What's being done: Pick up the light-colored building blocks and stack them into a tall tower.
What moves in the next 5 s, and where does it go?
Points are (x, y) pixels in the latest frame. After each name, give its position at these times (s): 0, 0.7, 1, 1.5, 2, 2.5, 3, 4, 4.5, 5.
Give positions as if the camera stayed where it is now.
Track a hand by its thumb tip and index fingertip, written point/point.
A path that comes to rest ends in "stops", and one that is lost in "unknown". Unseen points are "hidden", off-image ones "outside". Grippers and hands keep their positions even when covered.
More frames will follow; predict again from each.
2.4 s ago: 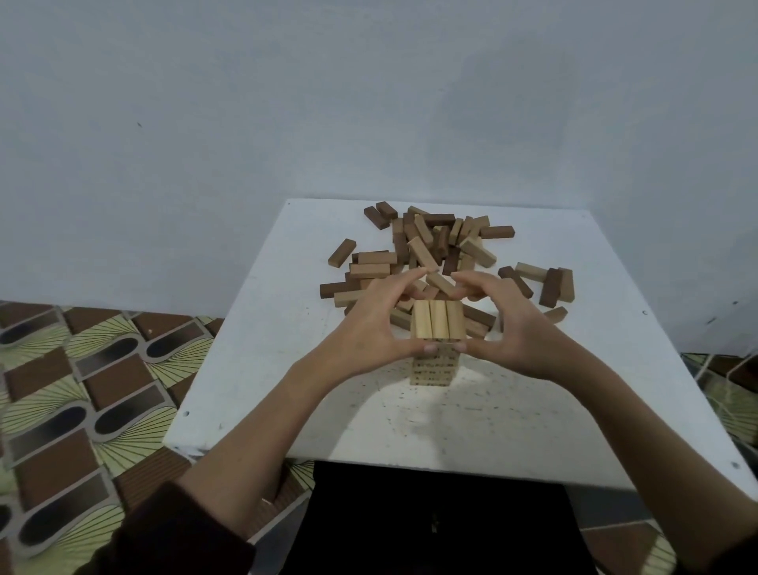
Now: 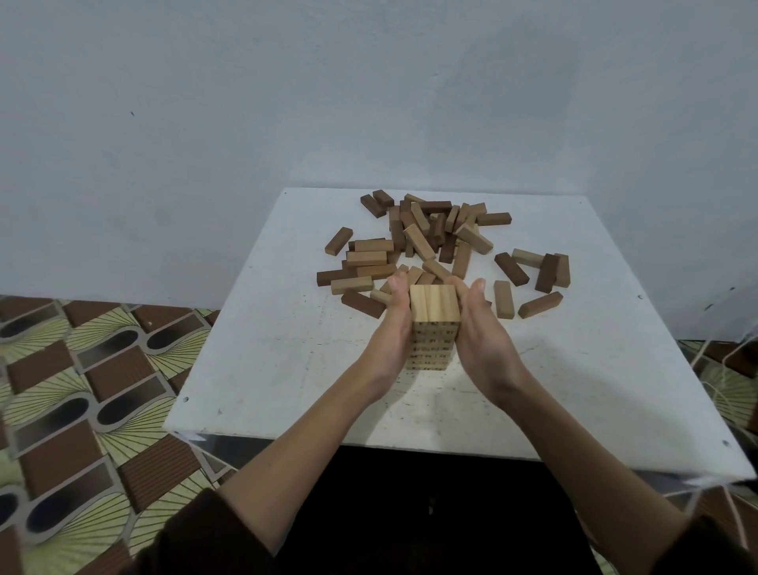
row of three light wooden blocks: hidden hidden hidden hidden (466, 237) (467, 241) (469, 246) (475, 220) (404, 217) (325, 303)

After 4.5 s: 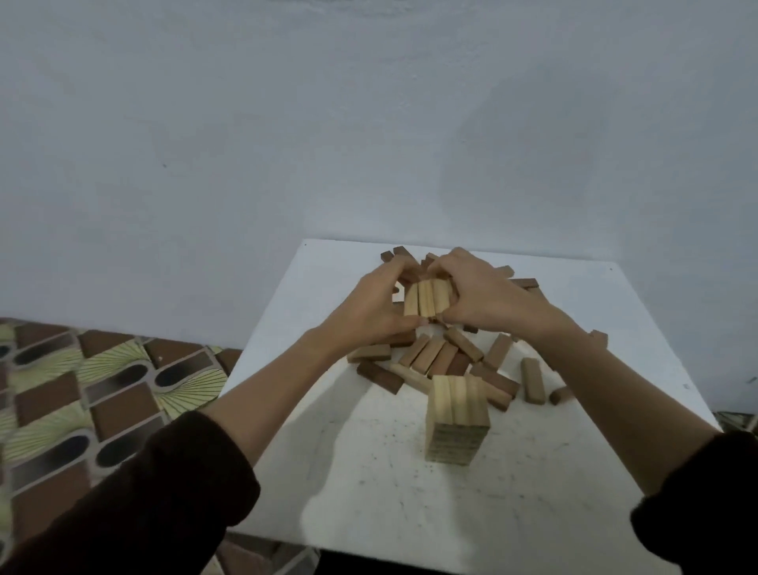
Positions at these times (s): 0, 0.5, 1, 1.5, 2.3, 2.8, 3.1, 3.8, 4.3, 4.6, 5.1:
row of three light wooden blocks: (428, 298) (338, 382) (338, 401) (339, 409) (336, 413) (336, 412) (335, 412) (332, 352) (457, 385) (460, 393) (460, 396)
left hand: (430, 321)/(423, 274) (350, 401)/(343, 357) (346, 413)/(338, 363) (334, 421)/(331, 368) (337, 428)/(321, 370) (337, 428)/(321, 370) (337, 428)/(321, 369) (338, 377)/(312, 296) (459, 413)/(440, 319) (462, 422)/(448, 328) (465, 430)/(447, 332)
right hand: (432, 312)/(424, 276) (357, 382)/(342, 354) (362, 420)/(345, 388) (356, 425)/(346, 375) (369, 415)/(356, 385) (368, 415)/(356, 386) (366, 409)/(356, 384) (336, 369)/(329, 304) (466, 415)/(461, 340) (473, 418)/(465, 347) (467, 428)/(461, 347)

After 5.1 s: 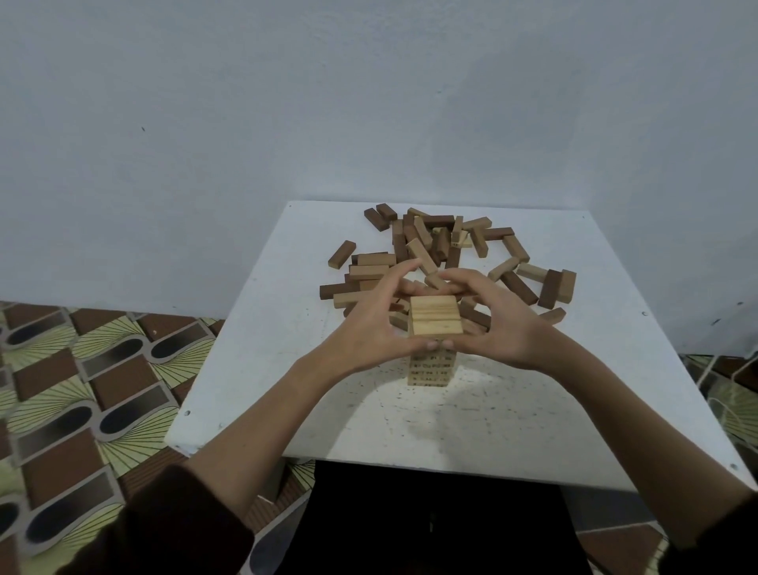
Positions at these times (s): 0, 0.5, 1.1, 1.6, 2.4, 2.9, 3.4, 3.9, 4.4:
left hand: (440, 343)/(423, 260) (452, 351)/(409, 270) (439, 356)/(408, 286) (452, 357)/(407, 280) (434, 344)/(400, 268) (433, 345)/(393, 268) (438, 343)/(396, 267) (437, 354)/(406, 282) (432, 357)/(404, 284)
right hand: (443, 343)/(436, 274) (427, 348)/(443, 272) (421, 349)/(441, 285) (424, 359)/(438, 290) (435, 349)/(437, 297) (434, 351)/(437, 295) (436, 346)/(436, 299) (425, 341)/(448, 278) (424, 340)/(440, 276)

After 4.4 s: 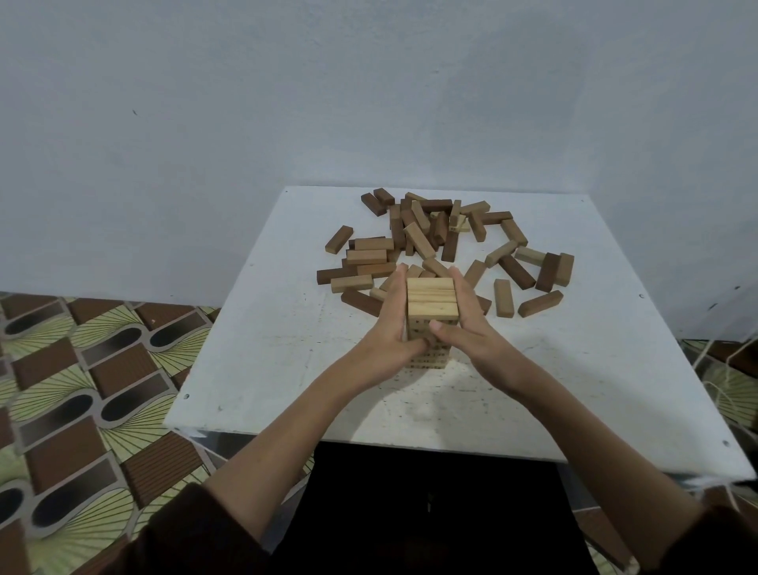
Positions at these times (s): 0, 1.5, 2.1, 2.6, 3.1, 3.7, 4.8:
left hand: (429, 338)/(401, 266) (433, 328)/(400, 250) unknown

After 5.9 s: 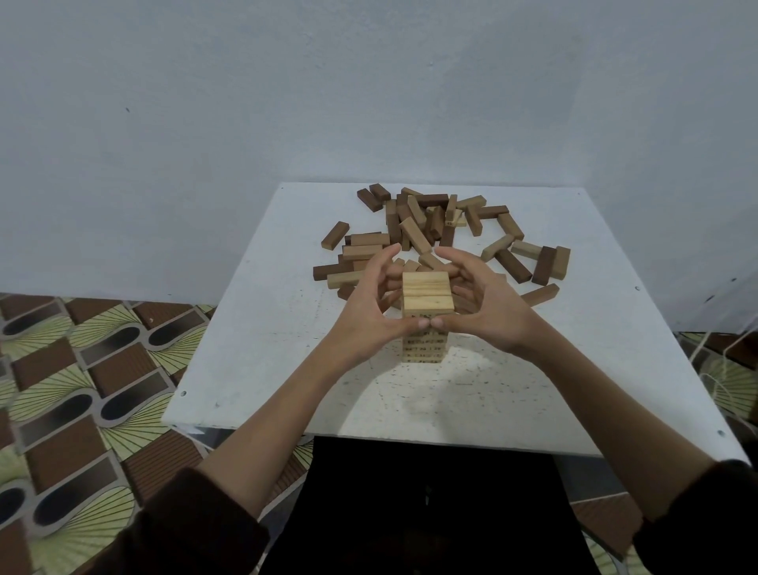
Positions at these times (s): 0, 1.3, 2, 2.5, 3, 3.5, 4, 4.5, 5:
row of three light wooden blocks: (457, 218) (457, 218) (458, 217) (455, 225) (457, 234) (438, 166) (358, 198) (329, 330) (327, 335)
left hand: (430, 323)/(399, 252) (402, 272)/(388, 228) (423, 203)/(430, 204) (427, 198)/(428, 208) (441, 203)/(439, 193) (427, 167)/(426, 165) (350, 197)/(349, 203) (320, 326)/(311, 314) (323, 353)/(314, 299)
right hand: (430, 323)/(432, 251) (464, 251)/(462, 223) (474, 225)/(461, 221) (456, 222)/(452, 219) (472, 231)/(470, 231) (444, 173)/(435, 170) (380, 185)/(370, 195) (343, 323)/(347, 311) (321, 355)/(322, 302)

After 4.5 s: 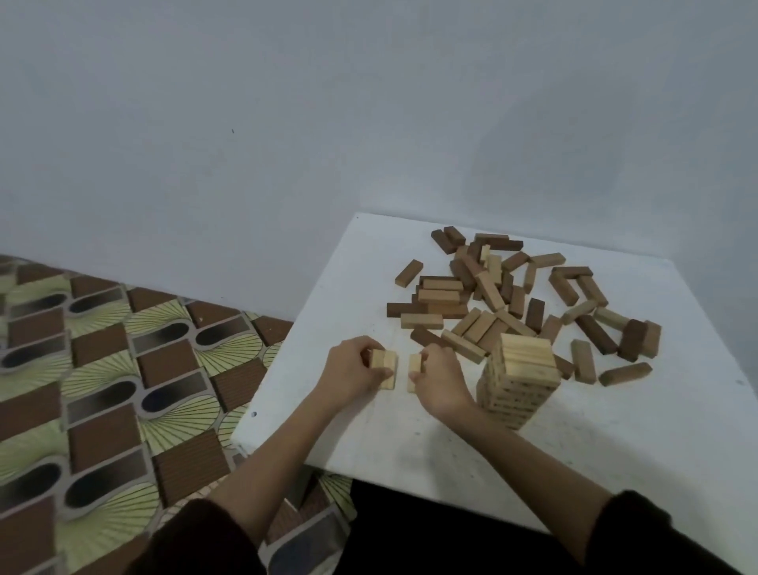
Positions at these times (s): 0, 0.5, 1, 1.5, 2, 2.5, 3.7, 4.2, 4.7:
row of three light wooden blocks: (393, 370) (390, 374) (389, 368) (470, 313) (534, 352) stops
left hand: (392, 368)/(384, 354) (393, 397)/(389, 338) (392, 388)/(393, 326) (466, 342)/(468, 255) (538, 379)/(535, 292) (532, 385)/(527, 295) (547, 331)/(496, 292) unknown
right hand: (414, 368)/(418, 355) (390, 397)/(395, 342) (392, 384)/(378, 340) (471, 339)/(459, 274) (535, 378)/(532, 308) (544, 380)/(537, 309) (551, 361)/(544, 302) unknown

